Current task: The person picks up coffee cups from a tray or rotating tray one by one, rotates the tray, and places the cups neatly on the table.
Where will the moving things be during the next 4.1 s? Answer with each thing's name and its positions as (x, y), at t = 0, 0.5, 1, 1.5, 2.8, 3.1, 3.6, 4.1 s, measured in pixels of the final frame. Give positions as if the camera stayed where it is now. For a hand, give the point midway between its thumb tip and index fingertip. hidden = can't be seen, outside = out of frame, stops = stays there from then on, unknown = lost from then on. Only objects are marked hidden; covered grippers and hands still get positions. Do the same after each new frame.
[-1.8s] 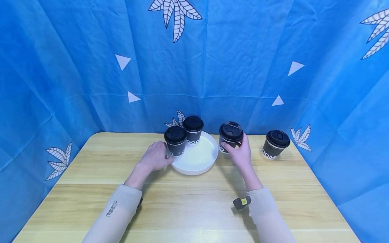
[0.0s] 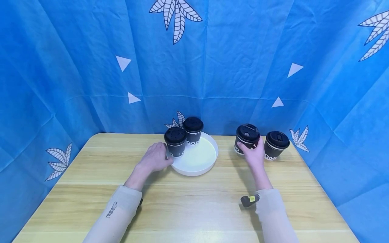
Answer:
right hand: (245, 138) (248, 139) (250, 141) (250, 141) (252, 145) (255, 147) (260, 146) (258, 140)

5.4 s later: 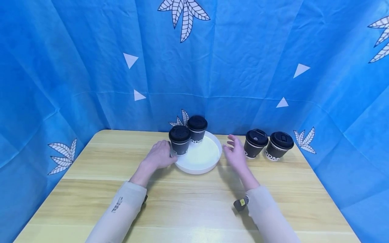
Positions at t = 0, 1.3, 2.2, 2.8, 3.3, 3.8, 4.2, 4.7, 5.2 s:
black lidded coffee cup: (197, 129) (197, 129) (201, 129) (203, 130) (203, 130) (205, 131) (206, 132) stops
black lidded coffee cup: (180, 140) (180, 140) (181, 137) (182, 136) (182, 135) (183, 134) (184, 133) stops
right hand: (224, 140) (218, 147) (217, 151) (220, 144) (219, 145) (218, 147) stops

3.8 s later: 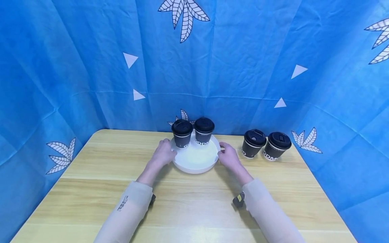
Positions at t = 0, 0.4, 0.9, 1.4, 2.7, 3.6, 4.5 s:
black lidded coffee cup: (204, 131) (205, 132) (206, 133) (207, 133) (209, 135) (211, 137) (212, 139)
black lidded coffee cup: (182, 134) (183, 132) (184, 132) (185, 131) (188, 130) (191, 129) (193, 129)

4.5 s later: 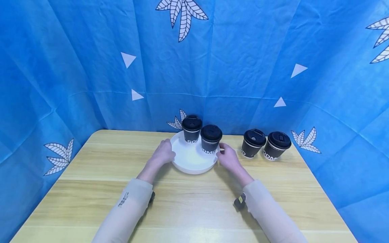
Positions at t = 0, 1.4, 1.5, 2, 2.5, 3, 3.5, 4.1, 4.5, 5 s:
right hand: (216, 147) (216, 148) (216, 146) (214, 142) (211, 141) (210, 141) (210, 141) (209, 141) (209, 140) (213, 139)

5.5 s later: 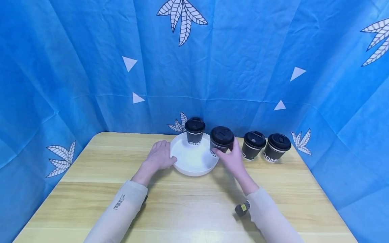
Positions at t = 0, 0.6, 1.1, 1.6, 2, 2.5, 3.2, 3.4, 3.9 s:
black lidded coffee cup: (221, 142) (227, 144) (231, 147) (234, 150) (238, 152) (244, 157) (254, 160) (257, 160) (265, 162)
right hand: (218, 141) (225, 144) (229, 147) (231, 150) (236, 153) (241, 157) (251, 160) (254, 161) (263, 162)

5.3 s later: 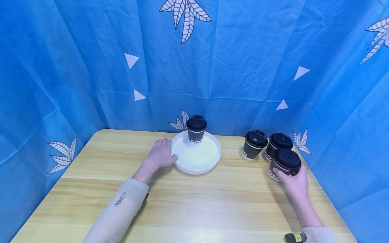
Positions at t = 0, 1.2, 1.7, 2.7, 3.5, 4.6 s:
right hand: (284, 166) (291, 168) (297, 161) (274, 144) (247, 144) (220, 147)

